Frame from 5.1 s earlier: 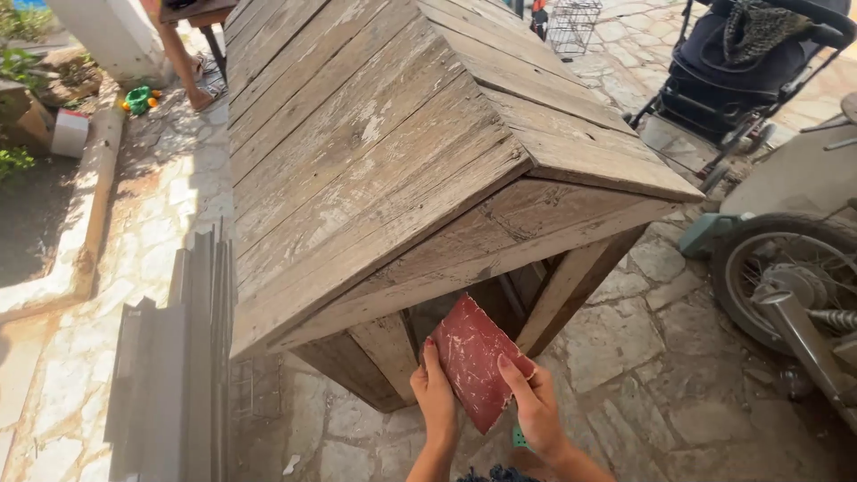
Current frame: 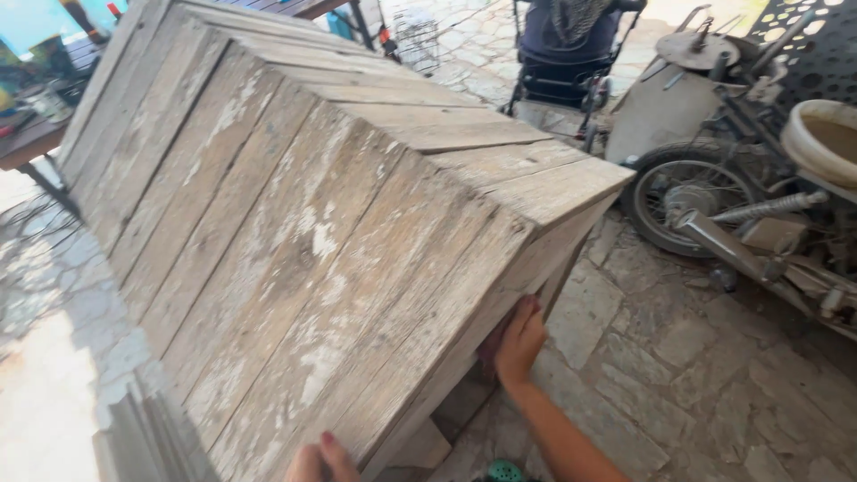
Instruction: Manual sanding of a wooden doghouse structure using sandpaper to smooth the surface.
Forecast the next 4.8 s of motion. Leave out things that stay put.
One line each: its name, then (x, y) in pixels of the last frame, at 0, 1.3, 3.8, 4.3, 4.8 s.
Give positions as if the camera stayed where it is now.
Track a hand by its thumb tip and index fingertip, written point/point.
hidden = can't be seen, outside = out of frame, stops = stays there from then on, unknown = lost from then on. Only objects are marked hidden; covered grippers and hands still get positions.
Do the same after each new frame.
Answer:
red sandpaper sheet: (497, 340) (519, 318) (513, 312) outside outside
right hand: (539, 297)/(524, 317) (544, 292)/(528, 318) (510, 324)/(506, 334) outside outside

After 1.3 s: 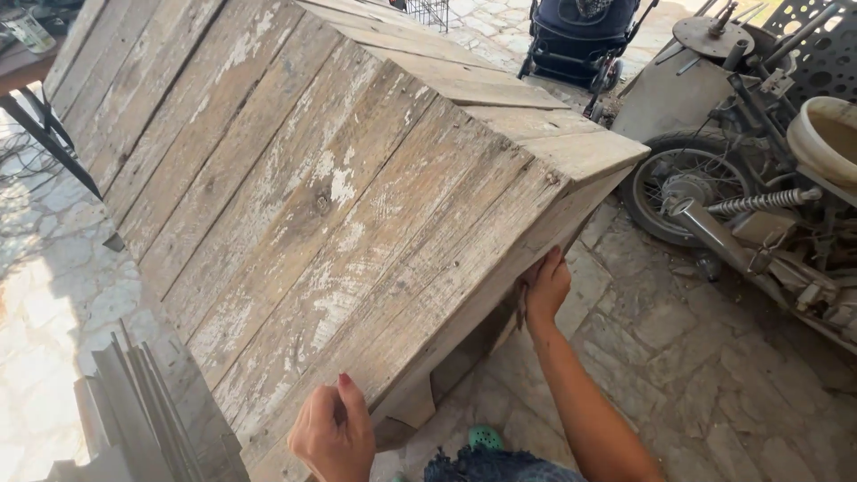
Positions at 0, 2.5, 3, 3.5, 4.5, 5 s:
red sandpaper sheet: (528, 284) (520, 280) (437, 457) outside (541, 420) (531, 298)
right hand: (555, 260)/(537, 285) (517, 291)/(512, 300) (417, 431)/(436, 445) (492, 447)/(493, 474) (562, 409)/(585, 433) (535, 297)/(550, 306)

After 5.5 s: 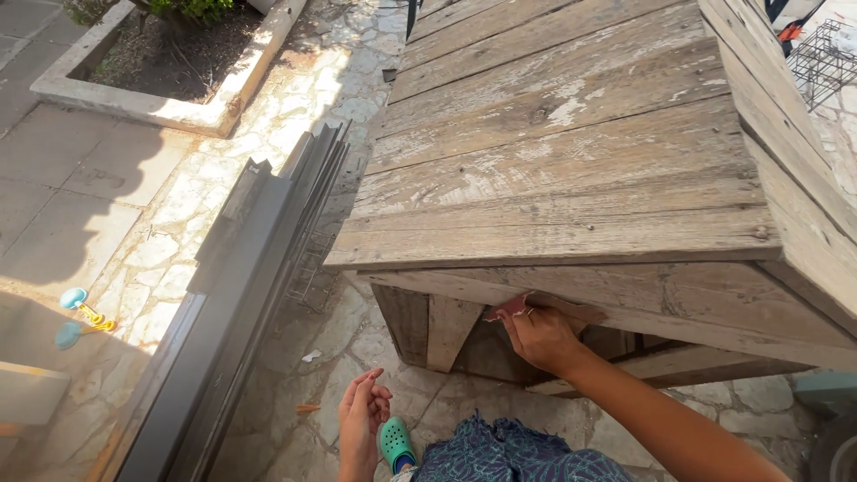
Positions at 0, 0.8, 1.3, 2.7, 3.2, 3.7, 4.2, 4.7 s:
red sandpaper sheet: (525, 307) (330, 315) (660, 398) (528, 358) (576, 373) (521, 315) (496, 311) (739, 377)
left hand: (370, 375)/(382, 369) (337, 386)/(349, 380) (397, 371)/(410, 370) (518, 407)/(494, 330) (561, 395)/(561, 354) (429, 398)/(431, 377) (415, 394)/(418, 374) (452, 374)/(457, 360)
right hand: (502, 317)/(513, 322) (324, 328)/(334, 348) (647, 396)/(622, 413) (539, 358)/(556, 383) (560, 364)/(562, 387) (497, 321)/(518, 345) (479, 316)/(500, 344) (729, 363)/(711, 371)

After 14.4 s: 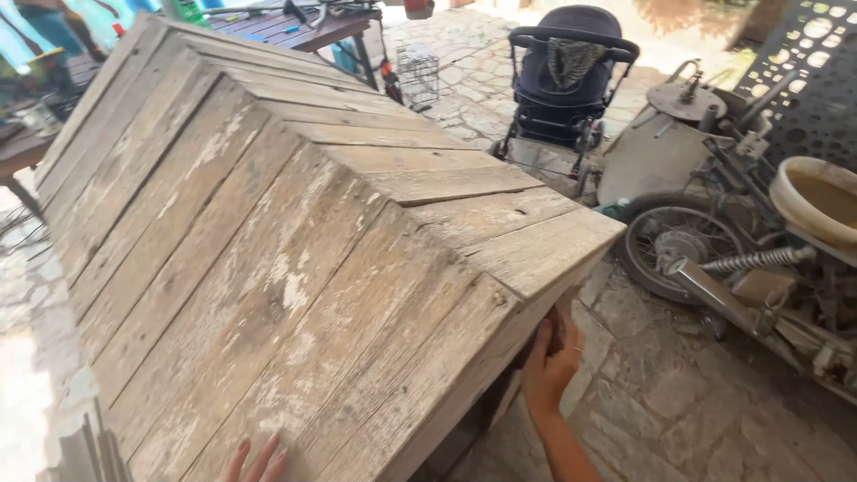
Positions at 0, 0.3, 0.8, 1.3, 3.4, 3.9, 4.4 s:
red sandpaper sheet: (554, 328) (570, 331) (553, 338) (521, 376) hidden (631, 293) (616, 349)
right hand: (549, 324)/(559, 306) (553, 321)/(539, 335) (553, 321)/(527, 340) (519, 359)/(490, 381) (561, 308)/(535, 343) (670, 265)/(652, 284) (680, 316)/(626, 326)

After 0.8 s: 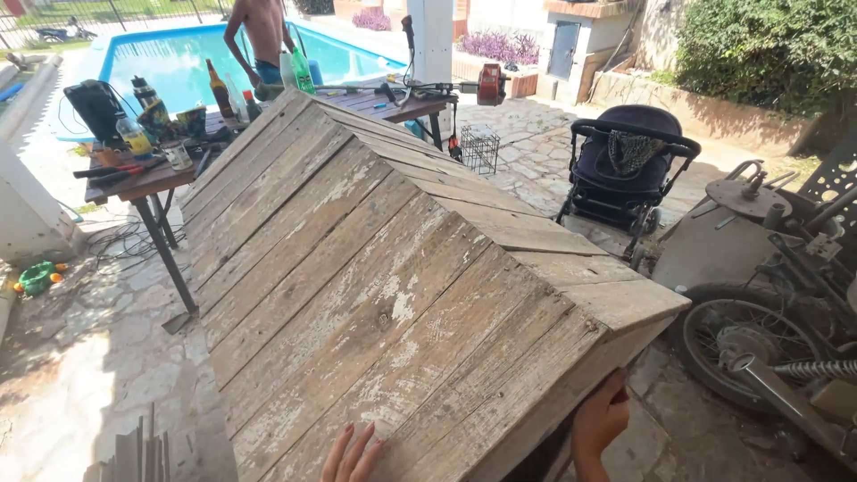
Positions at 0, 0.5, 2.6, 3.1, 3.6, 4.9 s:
red sandpaper sheet: (619, 392) (587, 422) hidden (698, 363) (687, 402) (520, 469)
right hand: (620, 375)/(591, 392) (588, 404)/(556, 424) (630, 362)/(602, 393) (738, 339)/(719, 357) (752, 377)/(698, 380) (525, 481)/outside

